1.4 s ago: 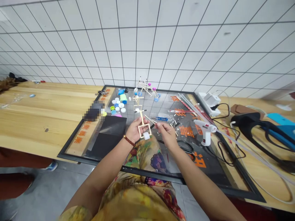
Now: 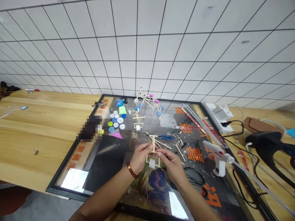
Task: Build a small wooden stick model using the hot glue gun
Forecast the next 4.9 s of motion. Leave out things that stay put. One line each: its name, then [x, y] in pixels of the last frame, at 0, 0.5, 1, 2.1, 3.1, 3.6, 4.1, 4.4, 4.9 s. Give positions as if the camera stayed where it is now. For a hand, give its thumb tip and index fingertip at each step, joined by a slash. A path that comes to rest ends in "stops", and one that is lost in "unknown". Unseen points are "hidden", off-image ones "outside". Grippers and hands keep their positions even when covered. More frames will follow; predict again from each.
wooden stick frame with T-handle and white wheel: [153, 152] [155, 150] [159, 158] [160, 160] [142, 159] [145, 161] [150, 154] [153, 152] [154, 147]
left hand: [153, 144]/[156, 146] [157, 148]/[156, 147] [162, 153]/[161, 156] [165, 158]/[162, 160] [143, 158]/[141, 153] [134, 161]/[134, 156] [138, 161]/[138, 154] [148, 154]/[148, 150] [149, 144]/[149, 140]
right hand: [157, 152]/[155, 150] [159, 151]/[157, 149] [161, 150]/[160, 150] [170, 146]/[168, 142] [147, 162]/[146, 162] [150, 160]/[149, 162] [154, 156]/[155, 157] [158, 154]/[158, 154] [158, 154]/[159, 153]

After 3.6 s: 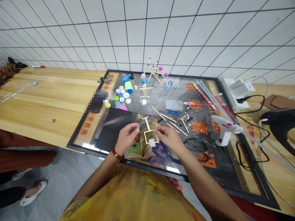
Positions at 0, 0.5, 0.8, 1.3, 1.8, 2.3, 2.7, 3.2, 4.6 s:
wooden stick frame with T-handle and white wheel: [149, 131] [155, 124] [159, 121] [160, 117] [150, 116] [153, 116] [155, 118] [160, 124] [161, 125]
left hand: [139, 129]/[139, 126] [144, 128]/[143, 124] [153, 122]/[153, 120] [155, 113]/[155, 111] [156, 114]/[156, 111] [156, 119]/[154, 111] [155, 118]/[154, 117] [161, 125]/[159, 126] [161, 124]/[160, 124]
right hand: [154, 130]/[153, 132] [159, 125]/[159, 127] [163, 123]/[163, 124] [163, 123]/[163, 123] [160, 126]/[160, 124] [155, 125]/[154, 127] [157, 126]/[156, 127] [163, 121]/[162, 128] [165, 121]/[164, 126]

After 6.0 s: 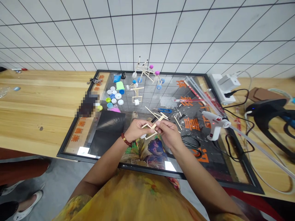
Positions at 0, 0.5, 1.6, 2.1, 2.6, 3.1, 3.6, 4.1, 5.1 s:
wooden stick frame with T-handle and white wheel: [153, 126] [160, 120] [154, 121] [155, 122] [154, 122] [143, 115] [145, 119] [146, 118] [150, 115]
left hand: [157, 132]/[154, 129] [155, 128]/[148, 110] [155, 131]/[152, 114] [156, 132]/[153, 115] [156, 131]/[154, 115] [146, 125]/[150, 110] [147, 121]/[150, 113] [147, 118]/[146, 116] [145, 115]/[148, 117]
right hand: [156, 122]/[156, 127] [164, 116]/[163, 121] [155, 123]/[153, 118] [157, 121]/[154, 119] [156, 121]/[155, 119] [157, 121]/[156, 117] [151, 125]/[150, 125] [153, 124]/[152, 125] [155, 122]/[155, 124]

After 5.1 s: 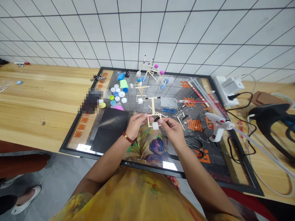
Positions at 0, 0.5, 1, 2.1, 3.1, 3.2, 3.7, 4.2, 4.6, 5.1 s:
wooden stick frame with T-handle and white wheel: [153, 114] [151, 117] [149, 117] [157, 125] [157, 118] [158, 117] [160, 123] [160, 123] [161, 125] [156, 119]
left hand: [149, 113]/[151, 116] [154, 118]/[152, 115] [154, 118]/[152, 117] [155, 128]/[161, 126] [153, 118]/[153, 118] [153, 119]/[153, 118] [157, 121]/[156, 122] [157, 119]/[158, 123] [156, 119]/[163, 127] [147, 113]/[160, 122]
right hand: [159, 121]/[158, 123] [158, 122]/[157, 124] [157, 123]/[155, 125] [160, 122]/[158, 120] [162, 119]/[159, 117] [163, 118]/[160, 116] [164, 118]/[162, 118] [166, 118]/[162, 118] [166, 118]/[162, 118] [170, 115]/[162, 116]

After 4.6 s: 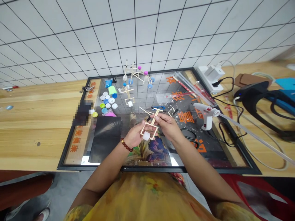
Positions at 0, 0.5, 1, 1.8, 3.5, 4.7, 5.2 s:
wooden stick frame with T-handle and white wheel: [152, 125] [146, 120] [153, 126] [154, 125] [145, 119] [145, 122] [145, 122]
white hot glue gun: [206, 114] [206, 114] [206, 114] [206, 114] hidden [165, 121] [166, 121]
left hand: [146, 120]/[155, 126] [137, 115]/[151, 122] [146, 122]/[158, 127] [148, 125]/[149, 123] [132, 114]/[140, 117] [134, 115]/[141, 117] [135, 115]/[141, 117]

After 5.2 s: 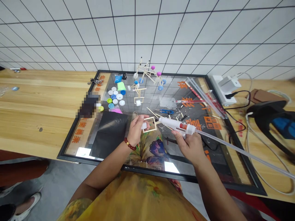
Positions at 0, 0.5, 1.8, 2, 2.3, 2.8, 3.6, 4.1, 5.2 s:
wooden stick frame with T-handle and white wheel: [154, 123] [153, 124] [154, 124] [155, 123] [155, 116] [157, 116] [157, 116] [156, 117] [154, 127]
white hot glue gun: [178, 126] [175, 128] [180, 126] [181, 125] [195, 125] [190, 130] [193, 125] [201, 127] [183, 128]
left hand: [144, 115]/[149, 117] [143, 116]/[149, 118] [143, 116]/[149, 117] [144, 117]/[149, 117] [153, 130]/[155, 123] [152, 127]/[158, 128] [151, 127]/[157, 129] [147, 116]/[148, 118] [148, 135]/[154, 137]
right hand: [173, 131]/[171, 125] [171, 133]/[170, 129] [174, 132]/[173, 127] [176, 131]/[175, 126] [186, 130]/[182, 126] [184, 135]/[181, 133] [185, 131]/[182, 127] [189, 132]/[185, 129] [178, 133]/[174, 131]

